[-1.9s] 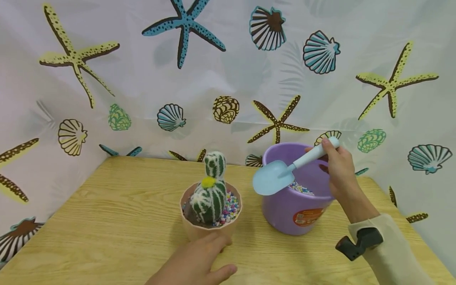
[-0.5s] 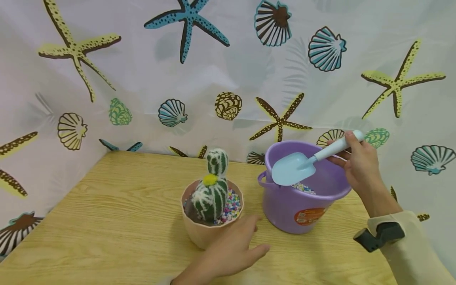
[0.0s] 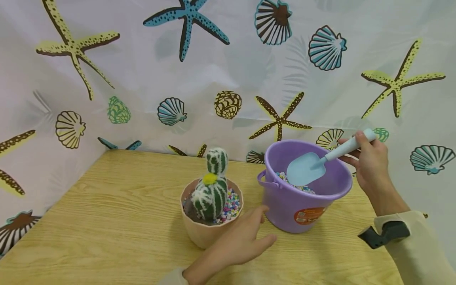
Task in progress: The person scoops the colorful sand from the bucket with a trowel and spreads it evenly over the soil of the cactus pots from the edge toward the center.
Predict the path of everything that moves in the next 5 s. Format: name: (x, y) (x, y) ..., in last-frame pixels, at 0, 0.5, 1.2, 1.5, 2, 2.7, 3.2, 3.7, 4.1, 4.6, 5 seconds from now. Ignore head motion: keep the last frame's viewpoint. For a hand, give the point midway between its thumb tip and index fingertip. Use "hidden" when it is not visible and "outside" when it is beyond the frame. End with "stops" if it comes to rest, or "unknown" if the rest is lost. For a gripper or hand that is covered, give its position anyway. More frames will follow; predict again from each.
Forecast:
light blue plastic trowel: (323, 161) (320, 167) (318, 168) (318, 167) (316, 171) (316, 171) (316, 170) (315, 174) (314, 176) stops
left hand: (257, 213) (257, 198) (261, 183) (264, 181) (263, 180) (263, 176) (265, 169) stops
right hand: (330, 134) (322, 137) (313, 139) (309, 140) (299, 147) (301, 148) (303, 147) (305, 146) stops

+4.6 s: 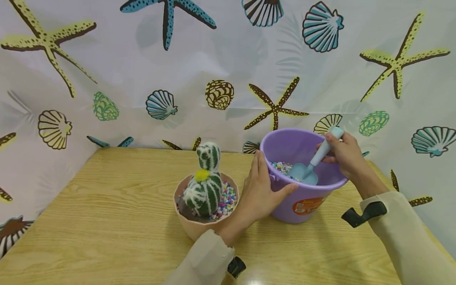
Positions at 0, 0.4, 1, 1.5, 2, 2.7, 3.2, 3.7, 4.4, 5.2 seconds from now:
light blue plastic trowel: (311, 167) (308, 167) (309, 165) (311, 158) (315, 154) (318, 154) (320, 153) (321, 150) (321, 150) (315, 154)
right hand: (303, 135) (303, 135) (305, 133) (312, 130) (319, 129) (322, 130) (325, 130) (328, 129) (332, 130) (330, 134)

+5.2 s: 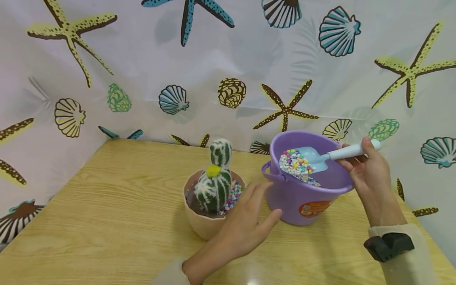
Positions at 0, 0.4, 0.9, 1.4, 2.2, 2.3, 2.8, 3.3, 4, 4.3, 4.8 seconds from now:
light blue plastic trowel: (325, 157) (322, 160) (316, 163) (310, 166) (300, 170) (299, 170) (293, 173) (291, 172) (287, 167) (285, 165) (280, 164)
left hand: (260, 190) (255, 195) (244, 202) (233, 207) (214, 218) (211, 217) (193, 196) (196, 186) (198, 188) (197, 188) (195, 194)
right hand: (341, 138) (338, 140) (331, 144) (323, 145) (314, 147) (313, 147) (309, 148) (306, 147) (302, 143) (299, 141) (291, 139)

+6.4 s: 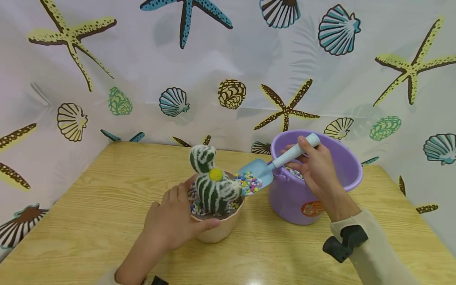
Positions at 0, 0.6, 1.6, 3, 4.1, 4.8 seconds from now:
light blue plastic trowel: (271, 167) (271, 166) (259, 169) (267, 164) (283, 160) (301, 153)
left hand: (194, 192) (193, 192) (194, 192) (191, 191) (195, 203) (222, 208)
right hand: (280, 140) (279, 140) (263, 139) (273, 135) (290, 130) (311, 125)

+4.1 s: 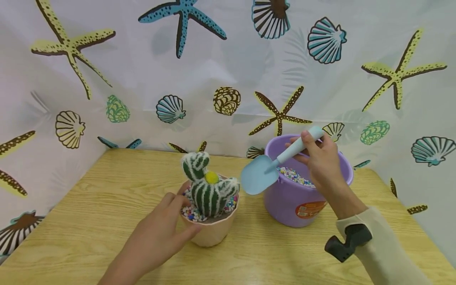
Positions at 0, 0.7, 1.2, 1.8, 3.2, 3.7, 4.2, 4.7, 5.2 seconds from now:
light blue plastic trowel: (276, 163) (293, 156) (306, 153) (318, 149) (320, 156) (316, 153) (309, 154) (309, 157) (305, 159)
left hand: (191, 206) (217, 210) (238, 205) (250, 197) (264, 172) (264, 169) (264, 169) stops
right hand: (282, 134) (302, 129) (315, 126) (327, 123) (317, 131) (299, 137) (292, 141) (293, 142) (299, 137)

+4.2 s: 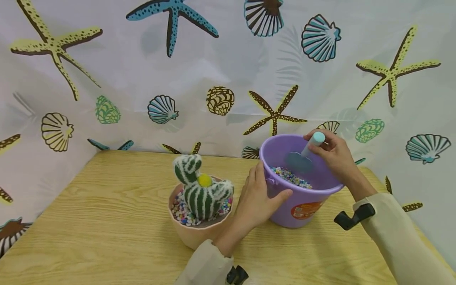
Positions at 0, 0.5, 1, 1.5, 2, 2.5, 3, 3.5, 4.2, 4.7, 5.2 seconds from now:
light blue plastic trowel: (304, 154) (305, 157) (300, 159) (302, 167) (307, 161) (311, 157) (310, 160) (309, 159) (312, 152) stops
left hand: (259, 170) (259, 168) (259, 167) (260, 166) (259, 167) (259, 166) (259, 166) (257, 168) (257, 175) (256, 180) (251, 188)
right hand: (287, 141) (288, 142) (294, 137) (300, 137) (306, 135) (313, 133) (309, 133) (309, 134) (315, 133) (316, 132) (320, 133)

